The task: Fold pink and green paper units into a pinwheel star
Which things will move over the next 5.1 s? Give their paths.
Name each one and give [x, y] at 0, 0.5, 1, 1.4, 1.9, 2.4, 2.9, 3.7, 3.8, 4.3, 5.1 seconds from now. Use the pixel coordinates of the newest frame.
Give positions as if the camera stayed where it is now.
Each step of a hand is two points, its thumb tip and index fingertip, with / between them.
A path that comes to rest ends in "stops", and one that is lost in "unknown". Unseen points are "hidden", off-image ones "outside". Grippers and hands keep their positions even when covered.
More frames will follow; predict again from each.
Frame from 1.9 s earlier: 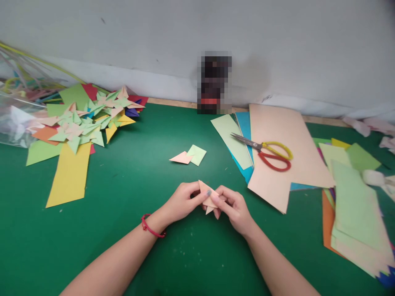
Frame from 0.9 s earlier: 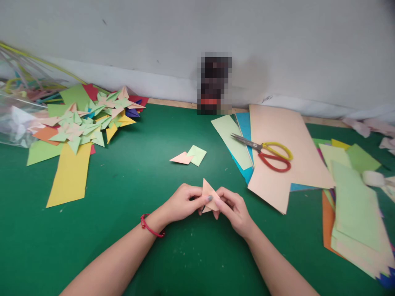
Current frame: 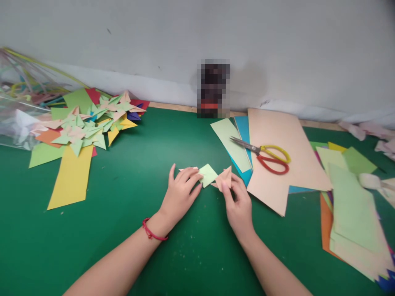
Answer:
folded pink paper unit: [223, 178] [219, 179] [221, 180] [221, 180] [223, 180] [238, 185] [236, 191] [235, 194] [235, 194] [234, 194] [229, 191]
joined green and pink paper units: [202, 174] [202, 179] [202, 180] [202, 181] [204, 184] [202, 187] [205, 193] [205, 190] stops
left hand: [200, 184]/[204, 179] [200, 184]/[201, 174] [201, 184]/[201, 174] [200, 184]/[200, 174] [202, 188]/[204, 176] [204, 185]/[199, 182] [207, 190]/[202, 188] [206, 188]/[201, 186] stops
right hand: [225, 185]/[220, 184] [222, 186]/[215, 188] [222, 186]/[217, 190] [222, 186]/[216, 189] [223, 187]/[217, 190] [230, 184]/[232, 186] [226, 190]/[232, 188] [223, 191]/[231, 190] [224, 191]/[231, 191] [223, 193]/[229, 191] [232, 189]/[224, 190]

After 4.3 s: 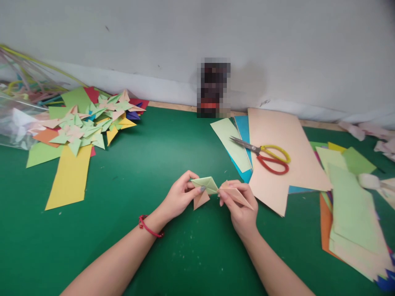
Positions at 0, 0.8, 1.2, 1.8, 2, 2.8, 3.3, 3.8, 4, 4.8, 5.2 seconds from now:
folded pink paper unit: [234, 194] [229, 191] [223, 186] [218, 189] [218, 189] [217, 190] [217, 193] [217, 194] [217, 194] [220, 193] [225, 199]
joined green and pink paper units: [204, 188] [203, 188] [200, 185] [198, 186] [198, 186] [199, 187] [202, 190] [202, 190] [202, 191] [204, 188] [211, 180]
left hand: [206, 187]/[199, 185] [205, 187]/[198, 184] [196, 177]/[196, 178] [196, 177]/[194, 178] [196, 177]/[195, 178] [195, 178]/[196, 179] [200, 181]/[200, 183] [199, 184]/[200, 184] [199, 183]/[200, 184] [199, 182]/[201, 173] [186, 181]/[204, 187]
right hand: [222, 193]/[229, 191] [231, 189]/[224, 190] [224, 188]/[221, 187] [218, 190]/[215, 188] [218, 190]/[215, 189] [217, 192]/[213, 190] [215, 192]/[216, 193] [215, 192]/[215, 195] [214, 193]/[215, 195] [217, 194]/[220, 191] [224, 199]/[224, 194]

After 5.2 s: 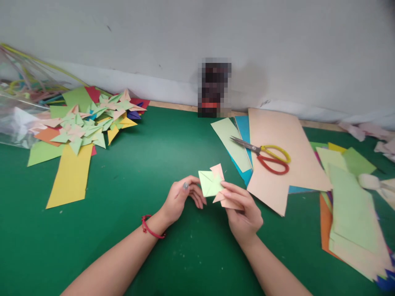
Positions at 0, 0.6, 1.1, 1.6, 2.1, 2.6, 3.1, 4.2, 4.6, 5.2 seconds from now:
folded pink paper unit: [225, 199] [208, 191] [210, 192] [214, 194] [214, 195] [214, 194] stops
joined green and pink paper units: [212, 180] [199, 175] [202, 177] [204, 180] [204, 180] [204, 180] [205, 181] [205, 177] stops
left hand: [187, 181]/[204, 187] [199, 180]/[201, 178] [202, 183]/[205, 178] [204, 186]/[206, 188] [205, 187]/[207, 189] [205, 187]/[207, 185] [209, 192]/[207, 185] [205, 185]/[205, 173] [202, 182]/[204, 177] [203, 183]/[205, 180]
right hand: [224, 199]/[225, 194] [212, 198]/[210, 186] [215, 195]/[214, 195] [219, 194]/[219, 195] [218, 194]/[219, 194] [220, 192]/[220, 193] [219, 193]/[219, 194] [214, 192]/[214, 192] [217, 190]/[217, 191] [217, 191]/[214, 190]

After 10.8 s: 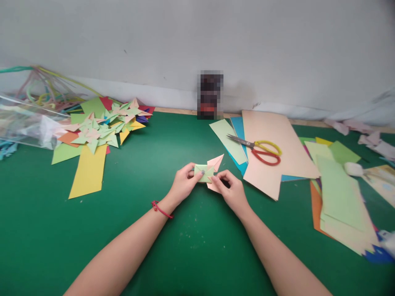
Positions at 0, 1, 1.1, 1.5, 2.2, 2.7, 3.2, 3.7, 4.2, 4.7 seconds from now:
left hand: [204, 172]/[204, 171] [204, 172]/[203, 172] [203, 172]/[203, 171] [202, 168]/[204, 177] [200, 167]/[201, 169] [200, 168]/[201, 169] [199, 167]/[200, 169] [200, 167]/[201, 169] [206, 176]/[207, 172] [208, 178]/[208, 182]

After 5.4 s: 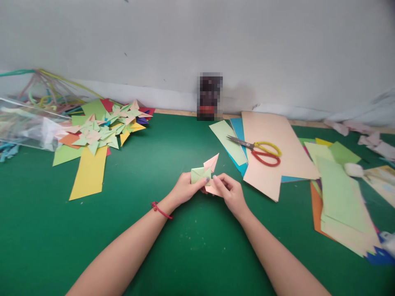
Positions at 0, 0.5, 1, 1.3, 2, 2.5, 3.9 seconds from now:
joined green and pink paper units: [204, 173] [203, 173] [202, 171] [202, 171] [209, 167] [209, 167] [210, 171]
left hand: [207, 180]/[207, 184] [207, 181]/[206, 186] [206, 177]/[205, 183] [207, 177]/[205, 184] [211, 182]/[211, 181] [211, 184]/[212, 187] [212, 187]/[211, 192]
right hand: [215, 179]/[214, 188] [213, 182]/[213, 187] [209, 185]/[210, 188] [209, 184]/[211, 188] [215, 178]/[214, 182] stops

